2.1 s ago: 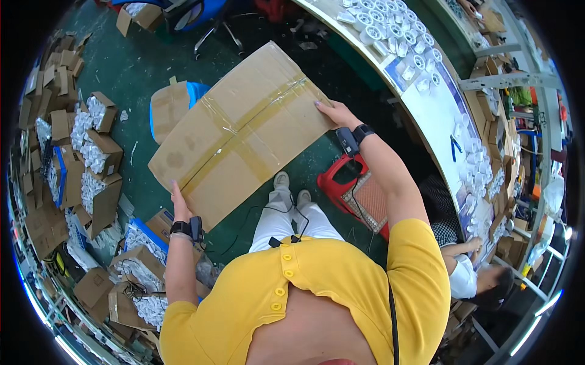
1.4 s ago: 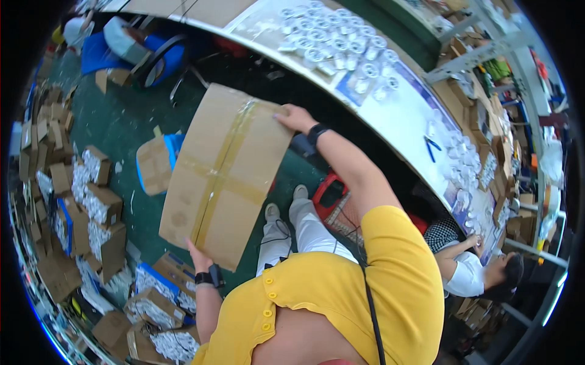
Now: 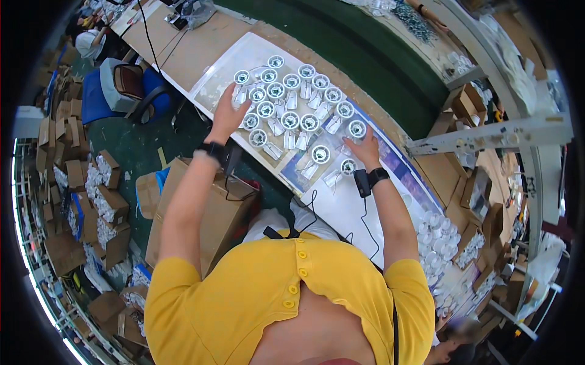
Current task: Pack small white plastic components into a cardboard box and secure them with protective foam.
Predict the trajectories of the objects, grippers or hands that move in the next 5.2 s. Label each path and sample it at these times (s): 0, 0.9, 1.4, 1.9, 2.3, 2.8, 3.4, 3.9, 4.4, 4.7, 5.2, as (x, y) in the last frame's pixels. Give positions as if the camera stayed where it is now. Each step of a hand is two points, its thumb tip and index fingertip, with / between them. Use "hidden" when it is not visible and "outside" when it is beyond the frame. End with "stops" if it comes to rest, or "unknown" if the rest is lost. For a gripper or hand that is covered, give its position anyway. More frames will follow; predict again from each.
white plastic fan housing: (275, 62) (280, 61) (255, 45) (242, 42) (242, 42) (242, 42) (234, 36) (210, 28) (206, 29) hidden hidden
bunch of white fan housings: (324, 93) (321, 82) (305, 62) (310, 62) (310, 61) (286, 52) (264, 47) (234, 37) (231, 29) (228, 33) (228, 33)
left hand: (248, 102)/(234, 83) (281, 69)/(286, 55) (258, 52)/(257, 39) (296, 58)/(305, 38) (304, 69)/(313, 51) (270, 59)/(264, 37) (248, 55)/(243, 39) (221, 44)/(220, 30) (212, 40)/(209, 24) (232, 95)/(225, 70) (256, 112)/(251, 82)
right hand: (346, 140)/(369, 123) (337, 111)/(351, 93) (318, 89)/(325, 68) (313, 89)/(324, 74) (321, 78)/(338, 69) (304, 66)/(318, 54) (270, 58)/(285, 40) (237, 47)/(251, 27) (248, 34)/(257, 17) (309, 85)/(313, 60) (283, 106)/(285, 73)

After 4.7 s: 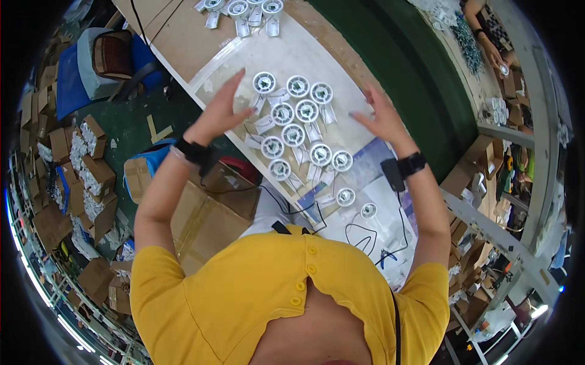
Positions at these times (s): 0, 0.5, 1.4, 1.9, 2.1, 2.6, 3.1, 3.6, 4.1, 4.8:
bunch of white fan housings: (293, 98) (295, 97) (217, 51) (206, 33) stops
bunch of white fan housings: (309, 160) (309, 160) (309, 160) (309, 160) (309, 160) (309, 160) (306, 160) (293, 133) (245, 79) (236, 67)
left hand: (251, 108)/(244, 70) (277, 125)/(276, 86) (211, 85)/(201, 51) (200, 63)/(192, 32) (191, 56)/(184, 27) (240, 149)/(224, 101) (279, 178)/(268, 134) (270, 162)/(260, 115) (232, 121)/(218, 76) (219, 122)/(202, 93)
right hand: (353, 115)/(365, 81) (311, 123)/(322, 82) (229, 74)/(239, 39) (215, 48)/(226, 20) (226, 46)/(232, 20) (361, 193)/(379, 156) (332, 200)/(356, 164) (318, 168)/(339, 124) (281, 98)/(282, 53) (394, 149)/(393, 131)

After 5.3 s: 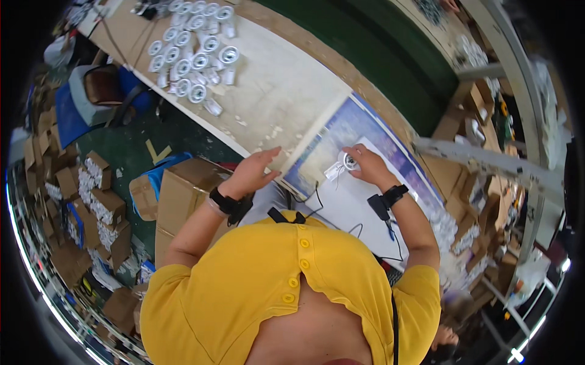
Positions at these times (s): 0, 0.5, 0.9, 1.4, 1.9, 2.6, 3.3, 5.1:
white plastic fan housing: (350, 162) (254, 37) (238, 31) (238, 31) hidden hidden hidden hidden
left hand: (277, 174)/(280, 150) (252, 179)/(248, 155) (244, 165)/(240, 144) (288, 172)/(291, 149) (296, 168)/(306, 152) (282, 174)/(292, 158) (307, 203)/(312, 182) (325, 203)/(335, 183)
right hand: (353, 168)/(342, 146) (259, 33)/(245, 29) (248, 33)/(248, 31) (356, 198)/(356, 181) (339, 281)/(340, 279) (317, 287)/(320, 284) (377, 258)/(376, 255) (330, 262)/(328, 257)

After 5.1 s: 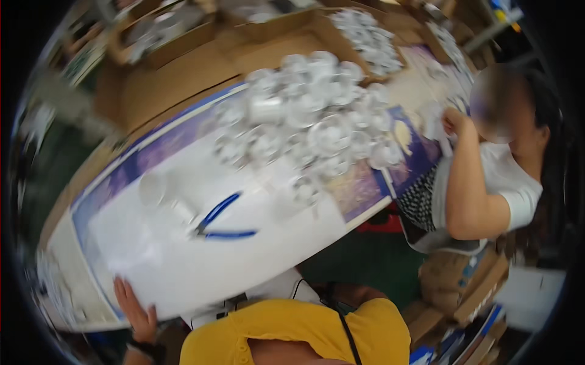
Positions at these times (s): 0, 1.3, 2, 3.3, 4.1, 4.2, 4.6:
blue-handled cutting pliers: (218, 224) (220, 213) (216, 231) (221, 240) stops
left hand: (151, 304)/(126, 281) outside outside (161, 287)/(132, 266) (143, 277)/(128, 274) (148, 277)/(128, 274) (174, 291)/(130, 271)
right hand: (353, 272)/(346, 269) (233, 217)/(222, 202) (235, 236)/(222, 228) (112, 243)/(94, 185) unknown

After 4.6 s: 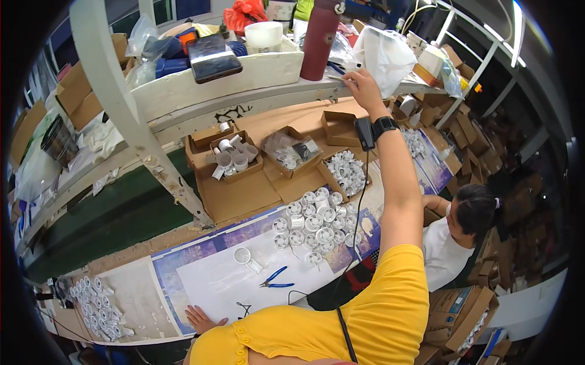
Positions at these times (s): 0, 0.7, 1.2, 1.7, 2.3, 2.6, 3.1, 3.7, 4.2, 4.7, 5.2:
small metal blade: (335, 78) (177, 291) outside outside outside outside outside outside outside outside outside
left hand: (227, 321)/(193, 308) (211, 341)/(199, 335) outside outside outside outside outside outside stops
right hand: (346, 80)/(346, 76) (179, 287)/(178, 286) outside/(180, 364) outside outside outside outside outside outside outside outside

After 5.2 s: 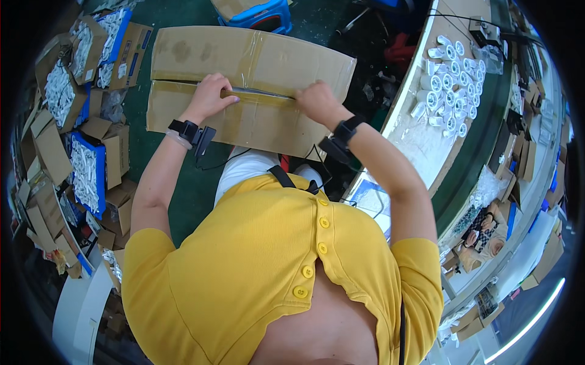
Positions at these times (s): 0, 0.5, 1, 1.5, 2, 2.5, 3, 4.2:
small metal blade: (294, 98) (317, 106) (337, 115) (330, 111) (321, 143) (326, 118) (338, 116) (323, 129)
left hand: (234, 98)/(225, 92) (230, 108)/(219, 101) (285, 112)/(276, 97) (281, 106)/(268, 95) (279, 111)/(267, 100) (275, 111)/(264, 102) (276, 111)/(266, 102) (280, 111)/(269, 103)
right hand: (303, 102)/(307, 102) (373, 126)/(371, 125) (342, 120)/(339, 121) (337, 114)/(330, 115) (331, 133)/(330, 136) (330, 121)/(328, 125) (339, 124)/(334, 126) (327, 133)/(325, 135)

